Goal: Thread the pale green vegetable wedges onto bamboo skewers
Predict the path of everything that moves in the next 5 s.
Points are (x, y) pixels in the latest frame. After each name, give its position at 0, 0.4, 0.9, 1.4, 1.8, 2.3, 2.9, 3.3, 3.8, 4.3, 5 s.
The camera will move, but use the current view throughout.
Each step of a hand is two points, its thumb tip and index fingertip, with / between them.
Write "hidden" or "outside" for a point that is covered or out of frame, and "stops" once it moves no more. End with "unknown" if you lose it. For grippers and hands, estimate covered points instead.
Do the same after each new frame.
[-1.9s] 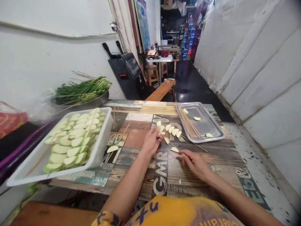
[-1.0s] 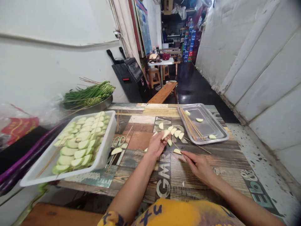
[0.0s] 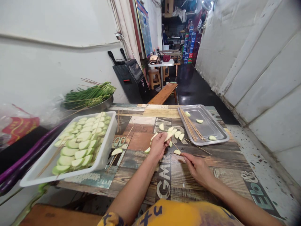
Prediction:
pale green vegetable wedge: (169, 136) (171, 138) (170, 137) (170, 137) (169, 137) (171, 138) (172, 139) (172, 139) (180, 144) (181, 141) (181, 140)
left hand: (168, 133)/(168, 135) (172, 134)/(171, 136) (170, 134)/(170, 135) (170, 133)/(170, 136) (168, 133)/(168, 135) (170, 134)/(169, 136) (172, 135)/(170, 137) (172, 135)/(170, 137) (179, 140)/(177, 142) (173, 135)/(180, 136) (180, 141)/(180, 137)
right hand: (185, 159)/(179, 155) (184, 159)/(179, 158) (183, 157)/(179, 160) (182, 158)/(178, 161) (182, 159)/(178, 162) (182, 159)/(178, 161) (182, 158)/(178, 160) (182, 157)/(178, 160) (183, 154)/(179, 156) (185, 150)/(181, 154) (185, 150)/(183, 157)

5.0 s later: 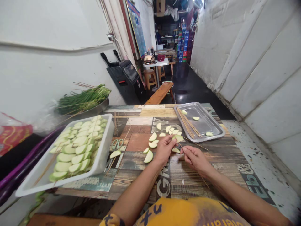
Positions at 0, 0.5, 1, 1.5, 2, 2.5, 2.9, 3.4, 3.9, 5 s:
bamboo skewer: (183, 151) (184, 150) (184, 150) (182, 152) (180, 155) stops
pale green vegetable wedge: (178, 138) (150, 141) (124, 144) stops
pale green vegetable wedge: (153, 137) (153, 137) (154, 135) (156, 134) (162, 133) stops
left hand: (177, 139)/(177, 135) (143, 133)/(146, 126) (155, 137)/(151, 135) (157, 136)/(157, 135) (159, 132)/(159, 130) (158, 133)/(158, 133) (160, 133)/(159, 133) stops
right hand: (182, 147)/(181, 154) (183, 148)/(182, 155) (184, 149)/(182, 155) (182, 151)/(181, 158) (179, 157)/(175, 159) (178, 157)/(174, 159) (178, 156)/(174, 159) stops

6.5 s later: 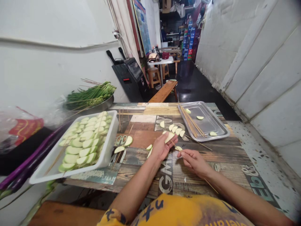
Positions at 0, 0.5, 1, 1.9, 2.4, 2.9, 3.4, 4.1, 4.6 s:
bamboo skewer: (182, 154) (182, 156) (181, 153) (187, 146) (184, 152) (181, 156) stops
pale green vegetable wedge: (169, 137) (171, 138) (164, 134) (184, 141) (181, 145) (177, 152) stops
pale green vegetable wedge: hidden hidden hidden hidden (149, 129) (156, 129) stops
left hand: (169, 133)/(170, 134) (170, 133)/(172, 134) (164, 130)/(166, 131) (166, 145)/(165, 138) (151, 128)/(149, 126) (154, 130)/(154, 128) stops
right hand: (181, 152)/(178, 157) (180, 154)/(177, 158) (180, 154)/(177, 158) (187, 148)/(184, 151) (185, 152)/(182, 156) (182, 158)/(180, 163) stops

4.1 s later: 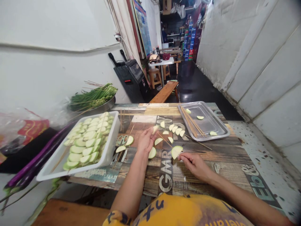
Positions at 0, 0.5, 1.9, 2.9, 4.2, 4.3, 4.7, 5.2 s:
bamboo skewer: (181, 155) (180, 155) (180, 156) (180, 155) (180, 155) (180, 154) (180, 155) (183, 149)
pale green vegetable wedge: (177, 151) (177, 152) (176, 152) (176, 152) (176, 150) (176, 150) (177, 149) (180, 143)
pale green vegetable wedge: (155, 129) (155, 129) (155, 129) (157, 129) (166, 132) (167, 132) (167, 131) (171, 133)
left hand: (153, 129)/(153, 128) (153, 129)/(153, 128) (153, 129)/(153, 128) (155, 129)/(155, 128) (164, 132)/(166, 131) (166, 132)/(167, 132) (168, 133)/(169, 132) unknown
right hand: (182, 157)/(179, 163) (182, 157)/(179, 163) (182, 158)/(179, 163) (181, 157)/(178, 162) (180, 155)/(177, 160) (180, 155)/(178, 160) (180, 155)/(178, 159) (183, 151)/(180, 153)

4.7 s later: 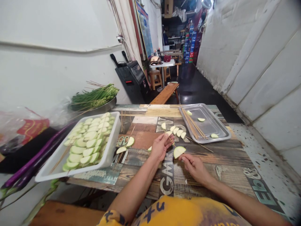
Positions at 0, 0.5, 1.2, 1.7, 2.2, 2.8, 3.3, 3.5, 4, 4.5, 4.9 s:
bamboo skewer: (182, 157) (185, 151) (185, 152) (186, 153) (181, 158) stops
pale green vegetable wedge: (179, 151) (182, 145) (182, 146) (183, 147) (177, 153) (176, 155) stops
pale green vegetable wedge: (169, 133) (173, 135) (178, 138) (178, 139) (171, 146) (170, 148) stops
pale green vegetable wedge: (121, 149) (121, 149) (140, 139) (155, 131) stops
right hand: (182, 157)/(180, 162) (185, 153)/(182, 155) (186, 154)/(182, 156) (186, 154)/(183, 157) (182, 160)/(179, 164) (181, 162)/(178, 166) stops

